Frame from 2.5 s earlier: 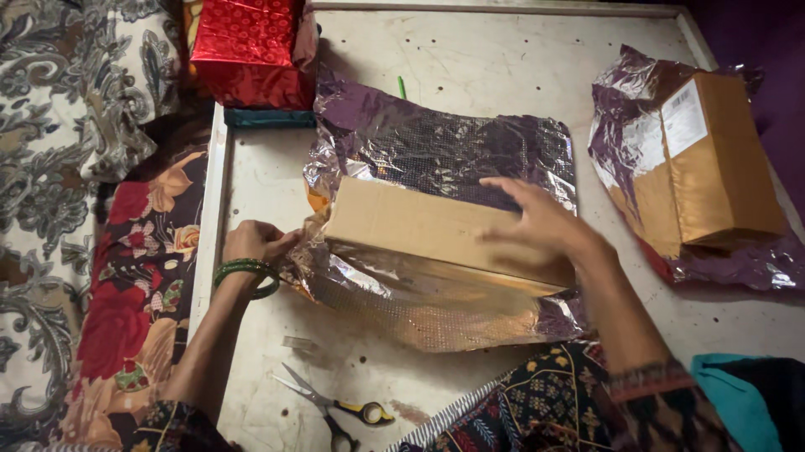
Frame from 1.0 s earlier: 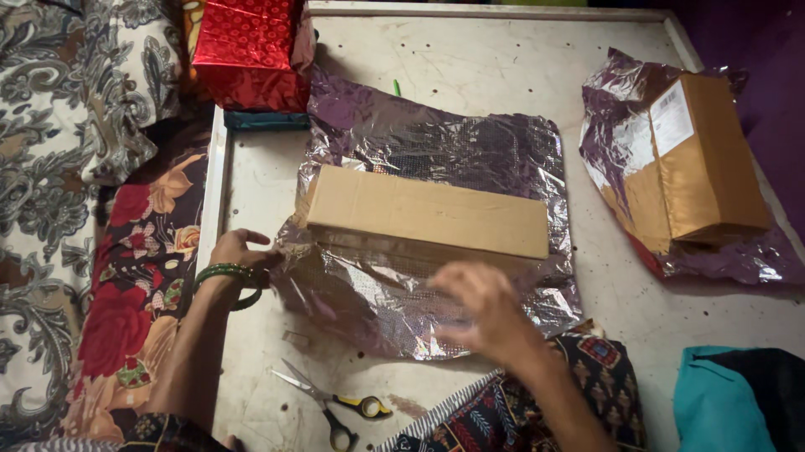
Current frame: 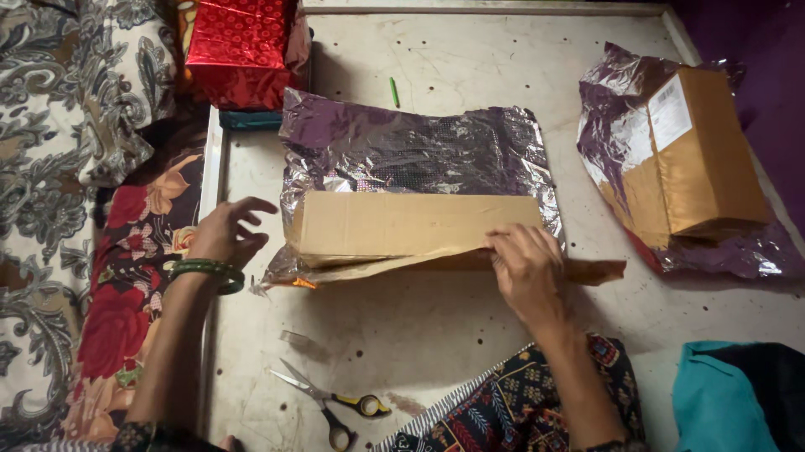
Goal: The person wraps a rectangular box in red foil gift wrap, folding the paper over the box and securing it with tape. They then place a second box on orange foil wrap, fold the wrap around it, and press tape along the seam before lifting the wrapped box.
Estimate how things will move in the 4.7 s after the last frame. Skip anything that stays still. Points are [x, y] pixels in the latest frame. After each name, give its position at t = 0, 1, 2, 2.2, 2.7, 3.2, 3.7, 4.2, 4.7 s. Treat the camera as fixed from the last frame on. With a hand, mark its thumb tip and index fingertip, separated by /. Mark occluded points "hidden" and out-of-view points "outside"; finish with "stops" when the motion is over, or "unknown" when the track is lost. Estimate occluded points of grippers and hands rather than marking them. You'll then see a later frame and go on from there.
long cardboard box: [421, 226] [424, 227] [438, 217] [439, 216] [431, 210] stops
orange and silver foil wrap: [421, 195] [420, 241] [420, 241] [420, 241] [420, 241] [422, 240] [424, 240] [423, 243] [422, 224]
left hand: [276, 237]/[277, 207] [308, 211]/[304, 242] [334, 229]/[324, 213] [345, 230]/[327, 189] [392, 277]/[417, 241] [378, 275]/[410, 243] [399, 298]/[395, 276] [376, 368]/[374, 358] [357, 309]/[340, 296]
right hand: [494, 253]/[490, 243] [552, 249]/[548, 234] [562, 245]/[564, 220] [556, 244]/[564, 234] [440, 377]/[432, 320] [454, 367]/[450, 349] [472, 352]/[470, 326] [498, 345]/[494, 337] [519, 277]/[520, 269]

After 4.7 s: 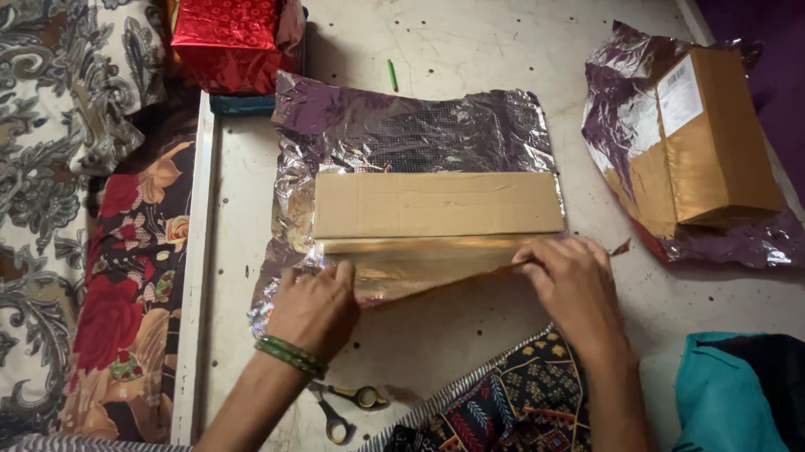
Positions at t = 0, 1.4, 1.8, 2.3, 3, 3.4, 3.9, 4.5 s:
left hand: [356, 299]/[339, 286] [351, 205]/[330, 199] [312, 214]/[304, 194] [278, 189]/[277, 173] [458, 280]/[458, 215] [462, 292]/[463, 222] [461, 292]/[464, 222] [454, 279]/[449, 225]
right hand: [521, 267]/[522, 259] [506, 197]/[510, 192] [504, 199]/[510, 193] [503, 198]/[510, 192] [476, 177]/[487, 155] [408, 136]/[397, 94] [424, 121]/[429, 112] [452, 209]/[451, 200]

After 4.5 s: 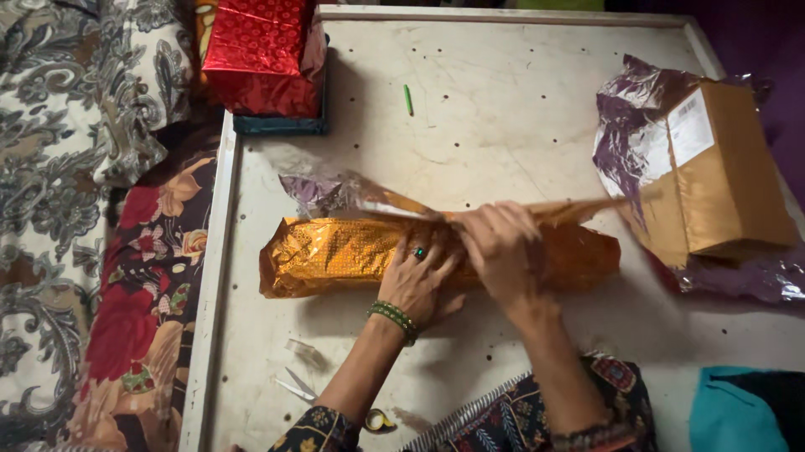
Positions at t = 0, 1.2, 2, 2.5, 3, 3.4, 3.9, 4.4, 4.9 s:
left hand: [462, 299]/[458, 245] [435, 254]/[443, 221] [347, 199]/[361, 189] [300, 259]/[308, 253] [354, 274]/[384, 249] [422, 281]/[432, 254] [427, 290]/[434, 253] stops
right hand: [462, 231]/[461, 222] [460, 273]/[448, 267] [451, 275]/[440, 266] [449, 272]/[441, 265] [449, 271]/[441, 263] [462, 272]/[452, 262] [545, 269]/[545, 256] [487, 264]/[521, 205] [458, 274]/[454, 179]

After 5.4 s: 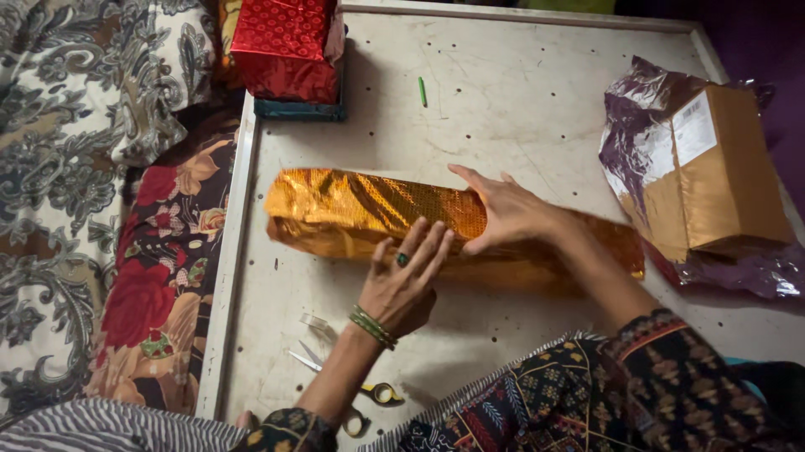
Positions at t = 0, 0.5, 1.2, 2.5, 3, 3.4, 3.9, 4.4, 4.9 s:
orange and silver foil wrap: [453, 235] [438, 254] [444, 241] [445, 240] [447, 238] [447, 237] [443, 251] stops
clear tape roll: [317, 325] [317, 325] [317, 325] [317, 325] [317, 325] [309, 324] [385, 301] [421, 267] [447, 241]
left hand: [427, 280]/[445, 230] [425, 301]/[450, 226] [420, 260]/[456, 214] [440, 265]/[457, 222] [299, 328]/[301, 296] [314, 333]/[313, 315] [382, 328]/[371, 315] [428, 295]/[408, 278] [452, 261]/[435, 247]
right hand: [470, 256]/[452, 167] [466, 256]/[448, 204] [466, 235]/[463, 200] [475, 232]/[456, 214] [480, 230]/[457, 211] [465, 229]/[458, 212] [463, 251]/[458, 228] [470, 236]/[461, 223] [471, 231]/[463, 219]

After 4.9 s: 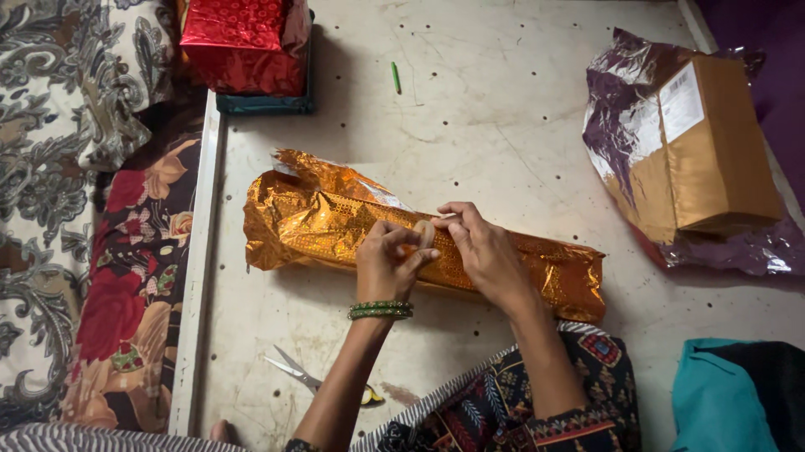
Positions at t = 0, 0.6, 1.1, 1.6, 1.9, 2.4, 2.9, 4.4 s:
left hand: [437, 253]/[418, 239] [437, 250]/[426, 240] [440, 234]/[424, 220] [437, 228]/[429, 225] [434, 226]/[435, 217] [429, 219]/[430, 223] [431, 236]/[428, 239] [429, 240]/[424, 237]
right hand: [453, 222]/[445, 209] [444, 223]/[444, 215] [447, 218]/[450, 214] [449, 215]/[454, 211] [446, 209]/[450, 205] [437, 206]/[441, 203] [441, 220]/[441, 215] [462, 280]/[443, 196]

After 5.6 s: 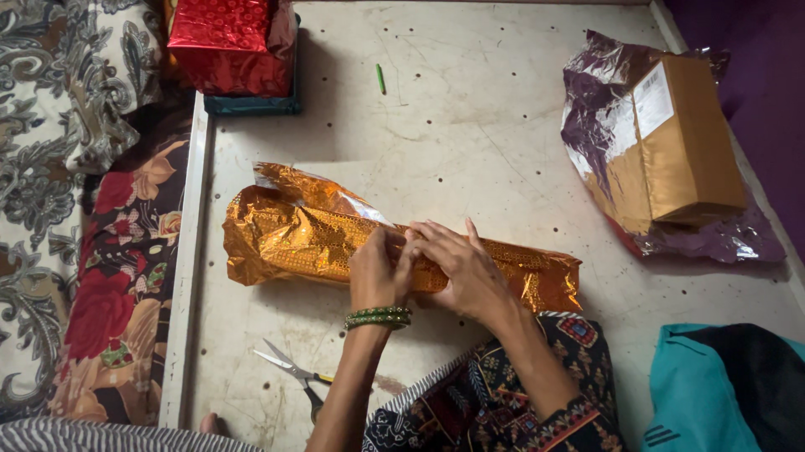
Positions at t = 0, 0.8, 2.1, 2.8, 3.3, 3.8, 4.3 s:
clear tape roll: [410, 241] [408, 248] [414, 254] [408, 262] [408, 261] [409, 264] [409, 276]
black and yellow scissors: [302, 374] [302, 374] [470, 371] [476, 285] [472, 278] [475, 274] [480, 274]
left hand: [415, 237]/[402, 244] [413, 246]/[402, 254] [420, 254]/[407, 263] [412, 261]/[401, 279] [412, 261]/[402, 281] [412, 262]/[404, 278] [412, 287]/[400, 289]
right hand: [419, 299]/[407, 233] [373, 370]/[391, 351] [517, 409]/[530, 372] [510, 303]/[526, 345] [500, 293]/[525, 329] [501, 289]/[529, 321] [513, 296]/[548, 316]

